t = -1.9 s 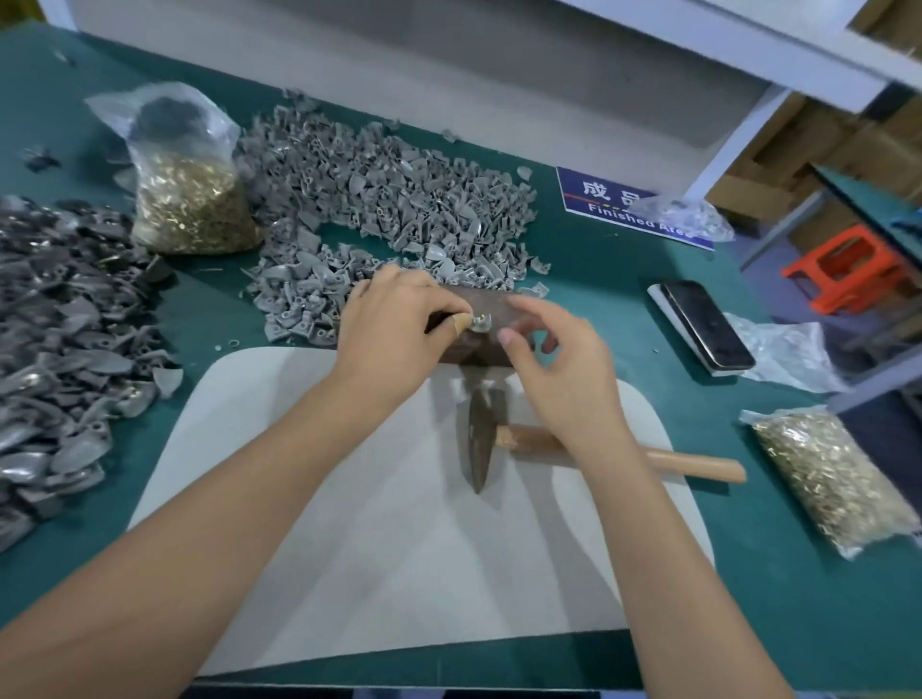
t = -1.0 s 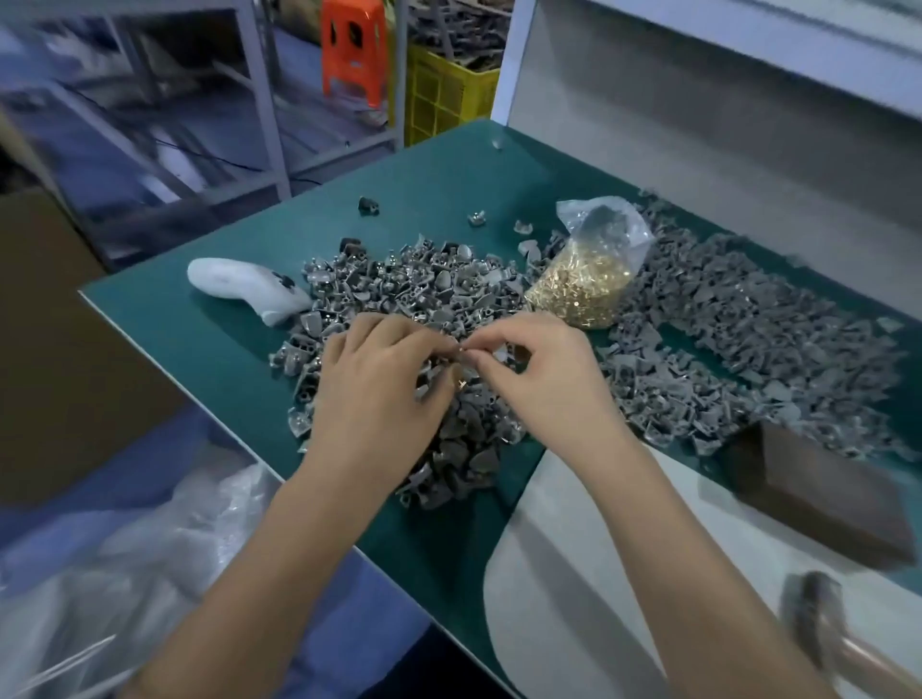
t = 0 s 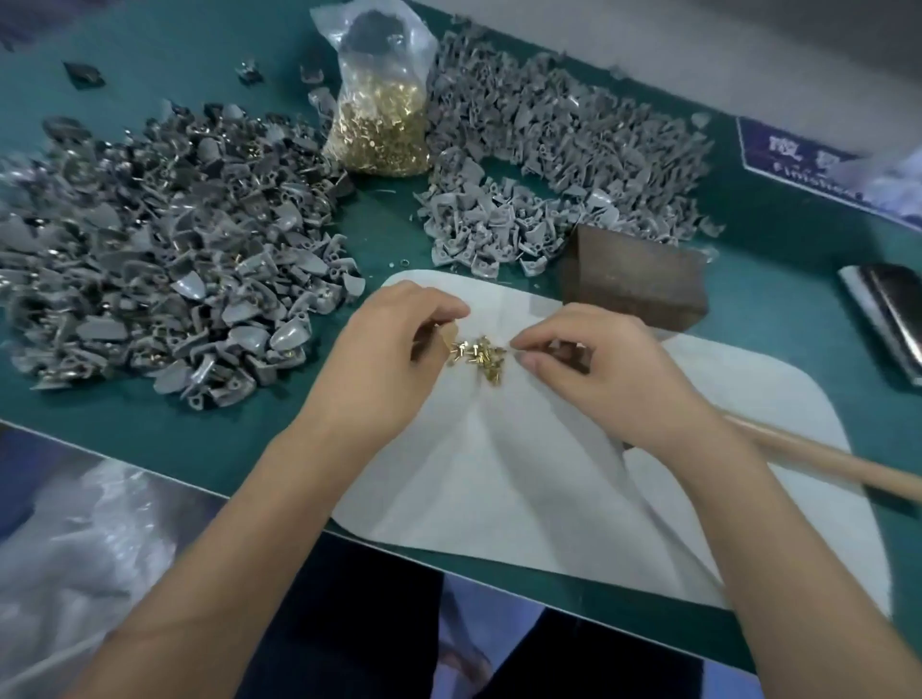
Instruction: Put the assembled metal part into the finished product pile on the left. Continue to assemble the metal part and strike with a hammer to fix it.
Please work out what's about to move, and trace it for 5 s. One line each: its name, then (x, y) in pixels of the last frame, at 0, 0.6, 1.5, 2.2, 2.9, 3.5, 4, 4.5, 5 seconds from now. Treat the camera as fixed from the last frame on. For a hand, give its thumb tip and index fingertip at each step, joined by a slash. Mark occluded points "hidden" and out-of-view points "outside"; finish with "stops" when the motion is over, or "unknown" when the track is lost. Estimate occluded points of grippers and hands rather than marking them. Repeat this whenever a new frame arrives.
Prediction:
small grey clip part: hidden hidden hidden (505, 238) (576, 243) (632, 276) stops
small brass rivet: hidden hidden hidden (497, 348) (646, 271) (638, 273) (630, 272) stops
left hand: (442, 326)/(463, 309) (458, 297)/(468, 284) (495, 251)/(504, 240) (505, 247)/(515, 224) (563, 243)/(573, 233) (624, 273)/(625, 267) (614, 274)/(621, 266) (617, 271)/(619, 265) (623, 271)/(625, 264)
right hand: (529, 357)/(515, 347) (503, 347)/(505, 356) (508, 352)/(509, 356) (508, 352)/(509, 351) (642, 279)/(648, 268) (645, 262)/(645, 272) (639, 269)/(632, 274) (637, 264)/(627, 272) (635, 255)/(623, 263)

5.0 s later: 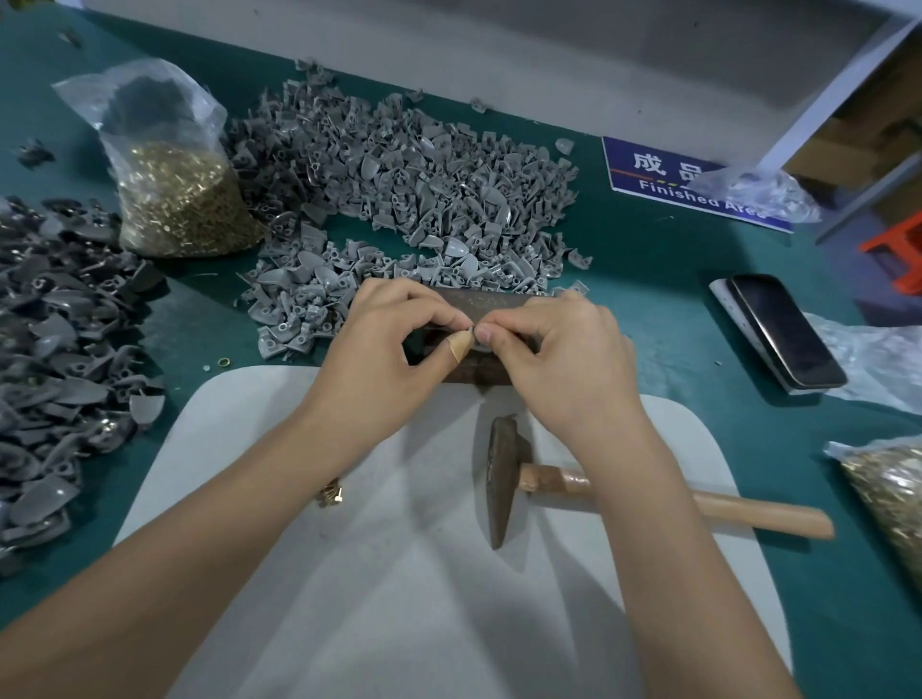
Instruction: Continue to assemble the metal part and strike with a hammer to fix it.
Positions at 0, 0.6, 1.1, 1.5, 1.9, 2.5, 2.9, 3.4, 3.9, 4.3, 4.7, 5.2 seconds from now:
wooden-handled hammer: (579, 486) (579, 486) (579, 486) (579, 486) (579, 486) (579, 486) (588, 492) (635, 417) (630, 373) (619, 378) (635, 376) (609, 381)
right hand: (480, 318)/(471, 326) (487, 331)/(492, 333) (486, 324)/(484, 330) (492, 328)/(484, 332) (495, 325)/(486, 332) (494, 333)/(485, 323) (595, 516)/(597, 469) (606, 403)/(589, 366) (564, 315)/(556, 304) (559, 311)/(547, 298) (580, 307)/(565, 294) (552, 321)/(540, 303)

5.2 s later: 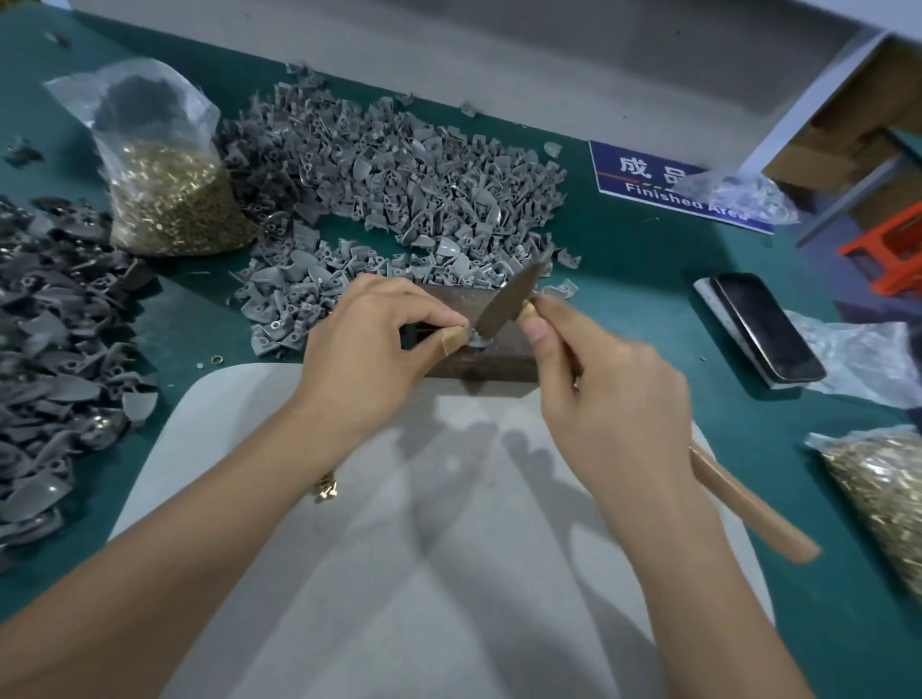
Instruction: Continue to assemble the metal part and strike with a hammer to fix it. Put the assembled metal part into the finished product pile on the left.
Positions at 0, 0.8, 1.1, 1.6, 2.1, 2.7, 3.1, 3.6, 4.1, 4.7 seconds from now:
wooden-handled hammer: (598, 372) (627, 354) (634, 352) (603, 365) (602, 363) (620, 412) (599, 499) stops
small grey clip part: (477, 339) (479, 336) (476, 335) (476, 337) (476, 335) (476, 334) (479, 334) (477, 334) (382, 370) outside
left hand: (469, 329)/(470, 322) (467, 323)/(473, 319) (466, 324)/(471, 320) (466, 322)/(471, 320) (463, 322)/(469, 318) (463, 320)/(467, 317) (465, 325)/(468, 321) (459, 325)/(464, 322) (359, 369)/(371, 363) outside
right hand: (542, 315)/(531, 298) (593, 297)/(577, 276) (604, 292)/(590, 265) (545, 319)/(535, 298) (553, 311)/(545, 287) (579, 386)/(566, 351) (533, 494)/(521, 466) (537, 442)/(525, 441) (406, 372)/(396, 357) outside

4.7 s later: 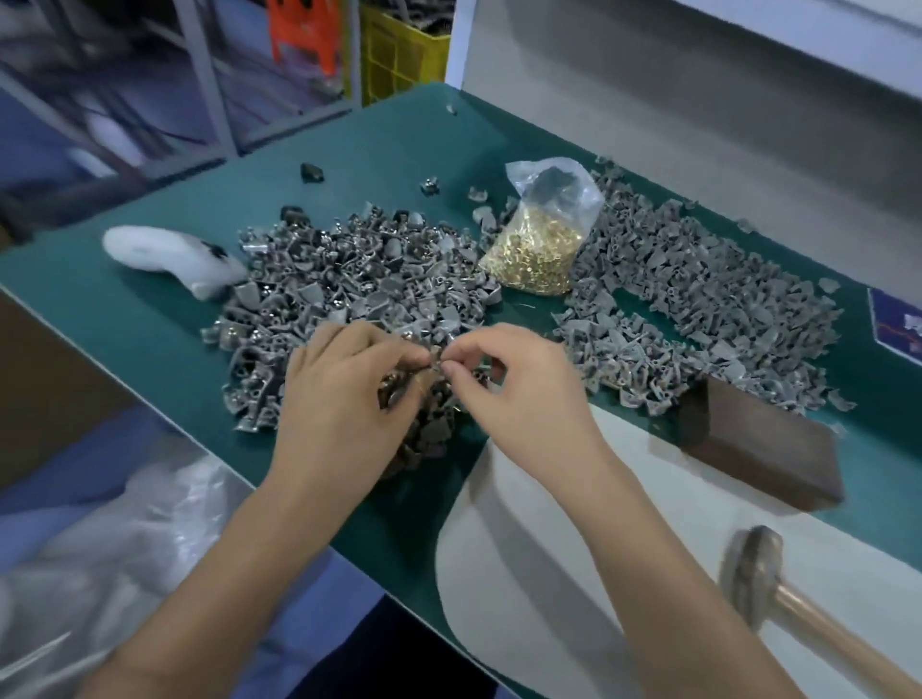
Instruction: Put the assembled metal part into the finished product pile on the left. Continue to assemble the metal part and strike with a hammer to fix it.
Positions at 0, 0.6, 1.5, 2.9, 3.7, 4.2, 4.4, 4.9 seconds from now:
heap of grey clip parts: (612, 349) (612, 349) (612, 349) (640, 366) (637, 392) (622, 399) (632, 396) (660, 389)
left hand: (423, 383)/(421, 362) (472, 392)/(471, 364) (561, 472)/(569, 456) (669, 353)/(641, 312) (817, 418)/(829, 404) (809, 428)/(831, 425) (788, 412)/(805, 416) (787, 368)/(777, 370)
right hand: (451, 364)/(441, 364) (530, 378)/(519, 377) (618, 517)/(612, 514) (689, 446)/(693, 440) (806, 444)/(810, 429) (867, 418)/(851, 422) (855, 389)/(828, 394) (797, 377)/(785, 387)

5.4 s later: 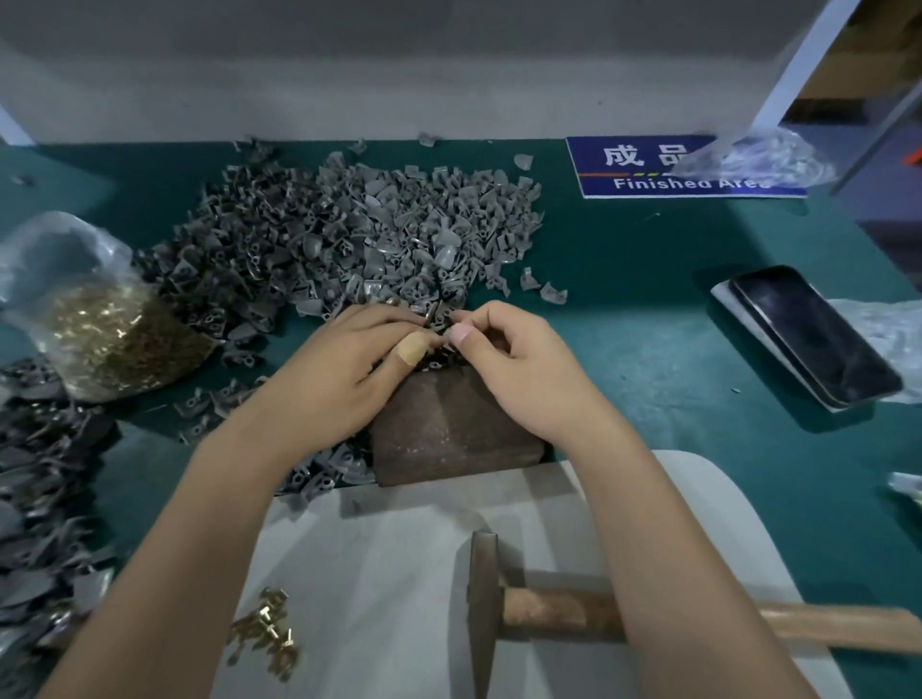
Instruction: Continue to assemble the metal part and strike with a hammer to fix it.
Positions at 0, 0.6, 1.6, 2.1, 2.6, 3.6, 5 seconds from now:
heap of grey clip parts: (353, 418) (358, 405) (335, 412) (295, 388) (331, 413) (260, 438) (260, 438)
left hand: (422, 340)/(440, 339) (399, 338)/(412, 325) (461, 320)/(473, 284) (555, 303)/(561, 282) (442, 322)/(443, 331) (305, 681)/(307, 573) (306, 550)/(303, 536)
right hand: (452, 326)/(451, 343) (465, 315)/(461, 338) (547, 275)/(532, 290) (605, 280)/(585, 299) (509, 289)/(504, 313) (390, 327)/(405, 343) (321, 406)/(324, 414)

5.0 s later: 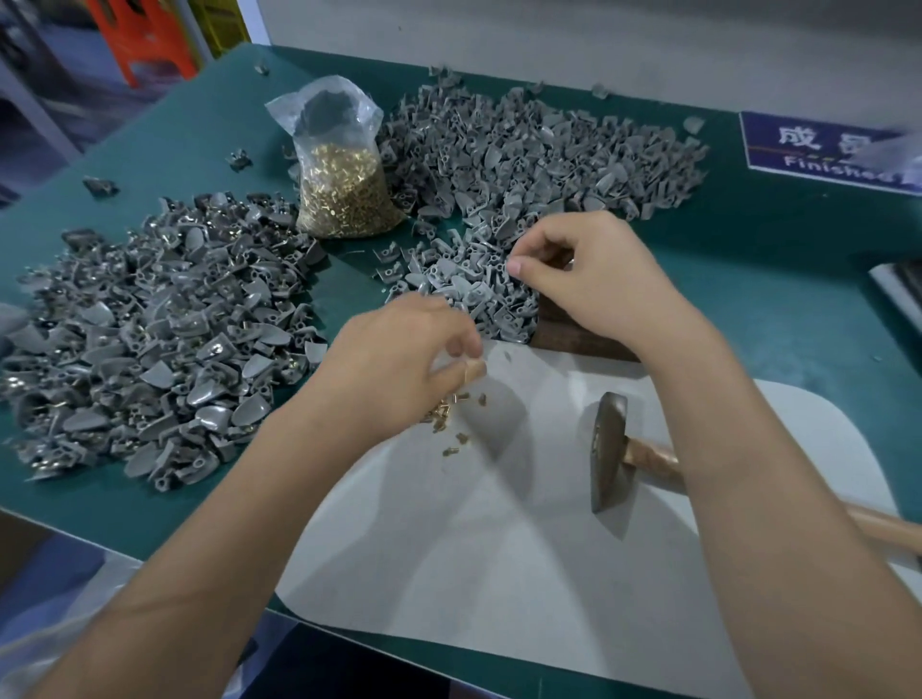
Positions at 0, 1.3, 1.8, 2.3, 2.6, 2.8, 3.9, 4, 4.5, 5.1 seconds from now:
wooden-handled hammer: (674, 470) (674, 470) (674, 470) (674, 470) (674, 470) (674, 470) (674, 470) (674, 470) (869, 386) (794, 312)
small grey clip part: hidden (628, 244) (630, 296) (622, 292) (620, 291) (620, 293) (629, 291) stops
left hand: (484, 358)/(477, 353) (634, 258)/(647, 237) (636, 296)/(619, 285) (608, 293)/(611, 285) (612, 292)/(618, 279) (615, 291)/(618, 283) (618, 289)/(617, 282) (620, 288)/(621, 283) (621, 287)/(620, 285) (614, 291)/(620, 287)
right hand: (510, 261)/(511, 268) (676, 261)/(679, 234) (657, 280)/(662, 269) (633, 288)/(629, 279) (631, 289)/(627, 286) (633, 287)/(625, 287) (678, 292)/(676, 266) (709, 340)/(693, 328) (865, 381)/(837, 395) (751, 271)/(744, 231)

